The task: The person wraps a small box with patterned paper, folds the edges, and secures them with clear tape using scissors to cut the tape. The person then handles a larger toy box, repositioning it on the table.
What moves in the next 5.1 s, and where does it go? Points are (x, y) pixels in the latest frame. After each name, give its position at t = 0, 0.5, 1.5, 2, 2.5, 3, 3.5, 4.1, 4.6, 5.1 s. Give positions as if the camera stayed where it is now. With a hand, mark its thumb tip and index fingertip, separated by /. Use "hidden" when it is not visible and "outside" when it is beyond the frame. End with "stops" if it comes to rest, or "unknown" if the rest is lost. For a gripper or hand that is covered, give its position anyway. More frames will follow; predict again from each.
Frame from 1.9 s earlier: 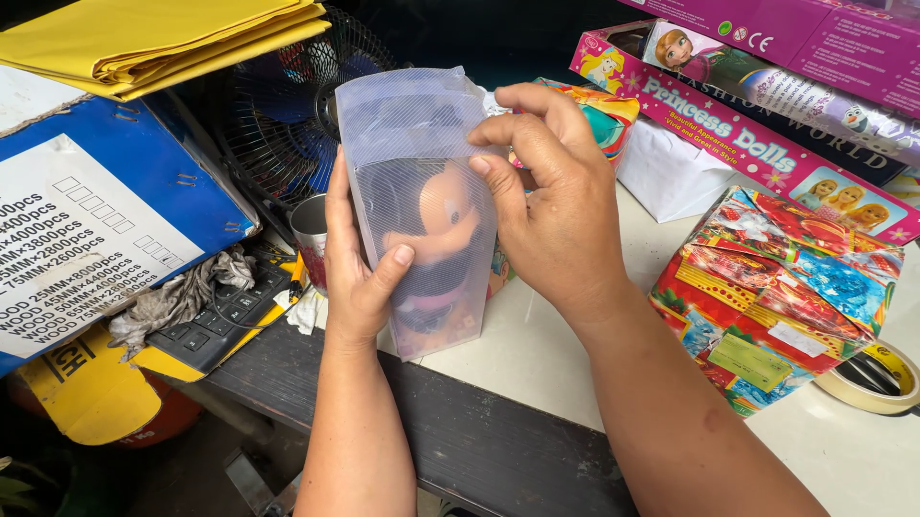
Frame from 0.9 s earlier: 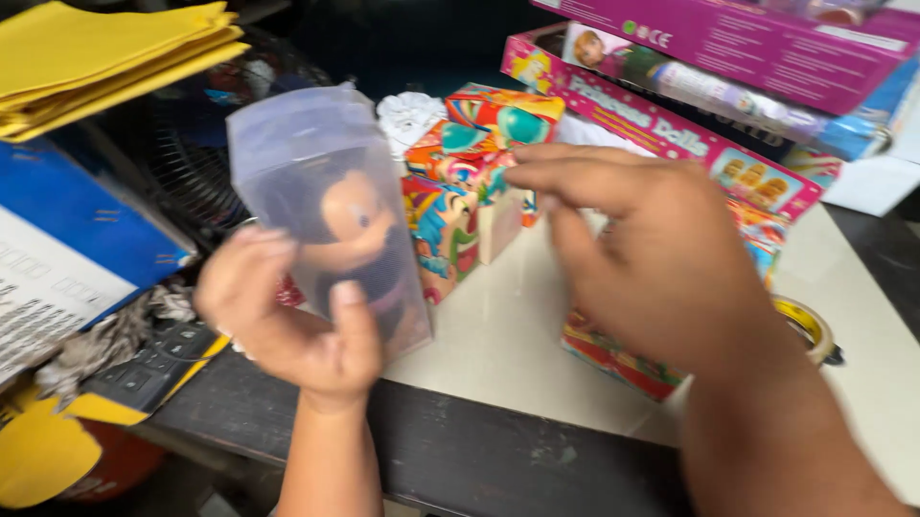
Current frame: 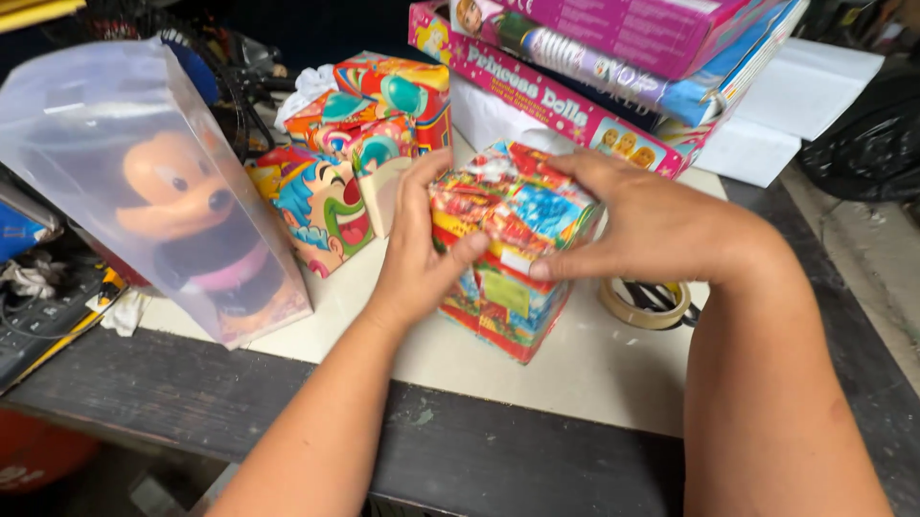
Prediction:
small box wrapped in red and blue patterned paper: (510, 251) (498, 260) (487, 277) (490, 277) (488, 276) (479, 272) (486, 262) (495, 243) (496, 231) (498, 233)
left hand: (485, 238)/(446, 166) (452, 216)/(460, 178) (470, 256)/(476, 221) (465, 238)/(478, 217) (468, 262)/(480, 228) (498, 327)/(472, 222) (506, 345)/(492, 237) (488, 301)/(503, 231) (496, 266)/(498, 236) (469, 142)/(475, 139)
right hand: (539, 276)/(554, 153) (571, 172)/(549, 154) (511, 274)/(502, 220) (534, 286)/(535, 254) (524, 333)/(516, 247) (518, 347)/(519, 242) (520, 358)/(513, 236) (499, 328)/(531, 235) (502, 300)/(526, 225) (536, 278)/(554, 215)

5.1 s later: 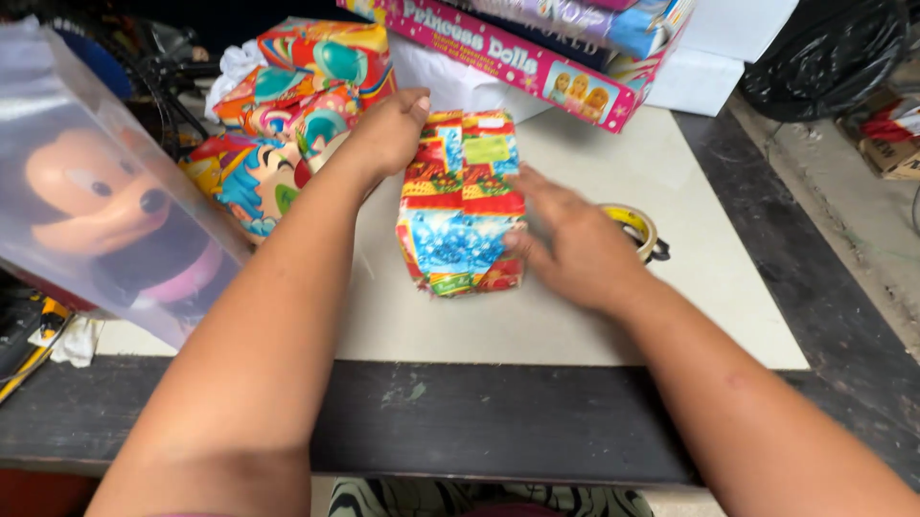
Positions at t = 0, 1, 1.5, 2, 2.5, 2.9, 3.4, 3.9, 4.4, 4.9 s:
roll of clear tape with yellow core: (621, 234) (621, 234) (621, 234) (621, 234) (621, 234) (606, 227) (619, 158) (597, 271) (547, 240) (541, 236)
left hand: (419, 103)/(425, 101) (481, 112)/(453, 88) (495, 129)/(457, 119) (530, 168)/(481, 137) (518, 225)/(496, 196) (518, 229)/(516, 183) (503, 223)/(496, 159) (571, 280)/(580, 203) (514, 218)/(528, 194) (498, 217)/(499, 171)
right hand: (506, 239)/(517, 171) (515, 226)/(518, 179) (505, 230)/(510, 186) (512, 237)/(518, 196) (525, 233)/(530, 192) (589, 263)/(606, 247) (668, 160)/(651, 155) (620, 250)/(601, 252) (612, 249)/(570, 244) (596, 237)/(564, 242)

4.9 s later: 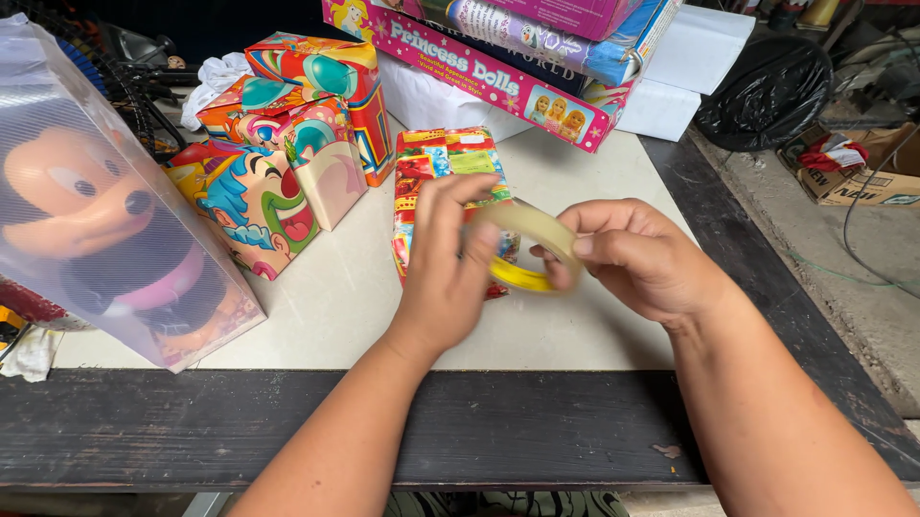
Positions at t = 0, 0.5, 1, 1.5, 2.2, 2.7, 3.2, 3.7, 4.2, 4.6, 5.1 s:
roll of clear tape with yellow core: (526, 247) (522, 244) (528, 251) (517, 233) (550, 193) (546, 199) (544, 193) (535, 203) (537, 203) (522, 258) (500, 310)
left hand: (490, 226)/(490, 183) (486, 217)/(499, 200) (486, 220)/(494, 192) (454, 194)/(494, 192) (517, 232)/(510, 192) (511, 235)/(501, 212) (513, 231)/(497, 206) (496, 223)/(489, 217) (517, 237)/(501, 203) (495, 220)/(490, 210) (496, 218)/(494, 211)
right hand: (580, 248)/(550, 252) (575, 249)/(548, 255) (565, 253)/(540, 264) (581, 233)/(543, 253) (510, 247)/(520, 217) (512, 252)/(516, 223) (510, 247)/(516, 217) (505, 260)/(507, 227) (513, 252)/(513, 219) (503, 325)/(533, 320) (496, 307)/(485, 325)

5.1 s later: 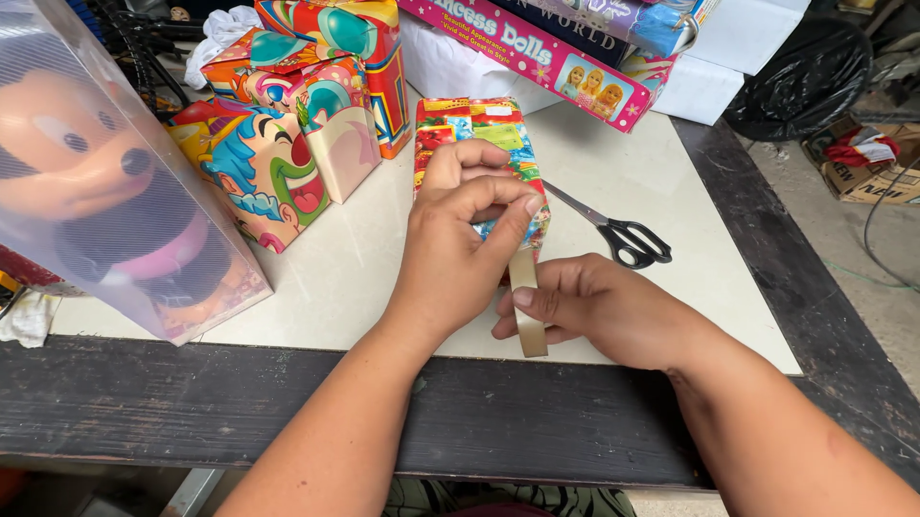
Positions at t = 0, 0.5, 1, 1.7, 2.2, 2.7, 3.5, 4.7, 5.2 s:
roll of clear tape with yellow core: (528, 302) (536, 312) (542, 299) (536, 298) (407, 210) (438, 218) (460, 248) hidden (302, 290)
black-handled scissors: (607, 225) (607, 225) (611, 233) (685, 188) (639, 187) (580, 200) (579, 212) (580, 206) (587, 184)
left hand: (534, 201)/(530, 193) (555, 228)/(551, 221) (553, 293)/(572, 234) (555, 309)/(587, 217) (432, 242)/(416, 122) (459, 263)/(483, 166) (483, 287)/(515, 206) (415, 181)/(398, 156) (415, 182)/(401, 159)
right hand: (524, 299)/(509, 316) (599, 266)/(609, 269) (628, 267)/(642, 250) (713, 237)/(710, 208) (675, 270)/(690, 182) (626, 267)/(628, 196) (633, 248)/(626, 210) (596, 277)/(621, 200) (634, 244)/(651, 159)

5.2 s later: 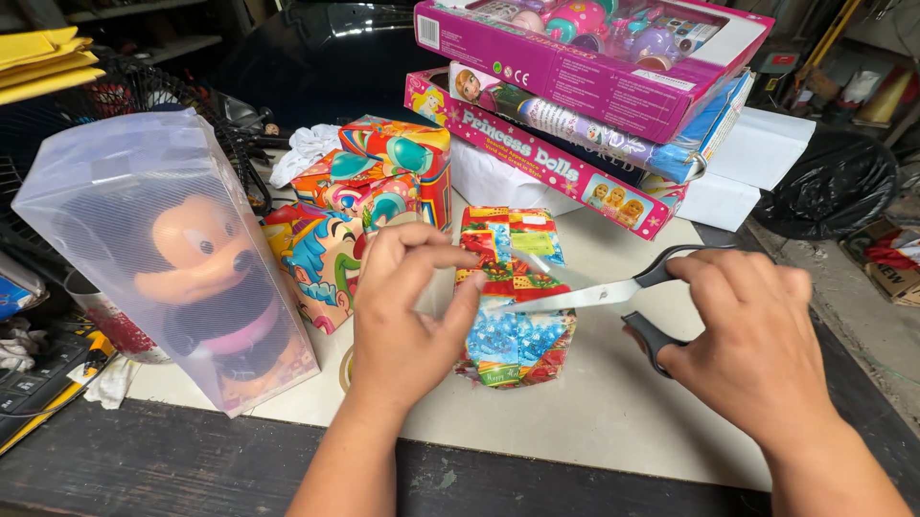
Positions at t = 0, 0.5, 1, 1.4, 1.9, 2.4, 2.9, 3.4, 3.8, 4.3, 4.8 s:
black-handled scissors: (618, 292) (602, 295) (603, 286) (598, 287) (584, 291) (621, 263) (657, 313) (641, 338) stops
small piece of clear tape: (484, 273) (513, 283) (510, 280) (498, 280) (480, 254) (448, 243) (500, 260) (561, 292) (584, 314) (662, 217) (561, 298)
left hand: (474, 282)/(465, 265) (509, 295)/(514, 278) (512, 293)/(511, 286) (498, 292)/(492, 274) (472, 262)/(464, 261) (438, 258)/(440, 254) (503, 269)/(486, 265) (547, 306)/(551, 292) (574, 321)/(571, 303) (502, 284)/(502, 246) (506, 333)/(517, 286)
right hand: (664, 339)/(674, 267) (656, 344)/(663, 268) (657, 339)/(665, 261) (660, 339)/(657, 262) (643, 344)/(640, 270) (662, 334)/(683, 258) (671, 361)/(699, 317) (635, 297)/(633, 273) (591, 319)/(591, 302) (613, 304)/(679, 223) (535, 363)/(557, 289)

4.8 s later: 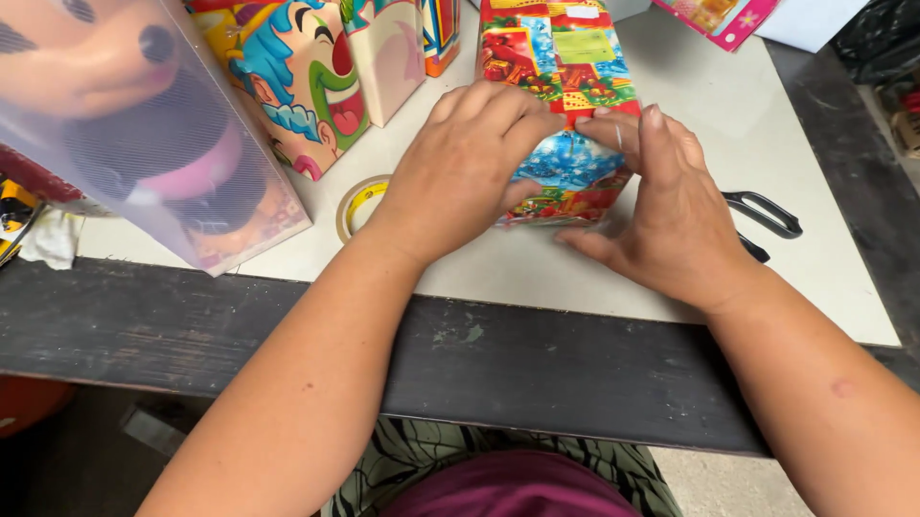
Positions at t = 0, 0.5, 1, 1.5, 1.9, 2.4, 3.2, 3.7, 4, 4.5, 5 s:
small piece of clear tape: (630, 132) (653, 75) (571, 201) (565, 185) (569, 189) (564, 184) (566, 176) stops
left hand: (532, 191)/(558, 121) (537, 200)/(560, 121) (537, 187)/(556, 114) (534, 188)/(549, 125) (538, 182)/(527, 172) (539, 203)/(531, 178) (562, 192)/(530, 168) (551, 181)/(533, 164) (552, 173)/(534, 157) (553, 176)/(533, 163) (544, 184)/(525, 162)
right hand: (567, 229)/(651, 100) (571, 192)/(675, 74) (584, 220)/(578, 210) (595, 223)/(570, 182) (580, 210)/(585, 187) (581, 239)/(573, 187) (573, 245)/(572, 172) (570, 241)/(578, 170) (568, 238)/(577, 170) (563, 164)/(589, 95) (568, 170)/(608, 73)

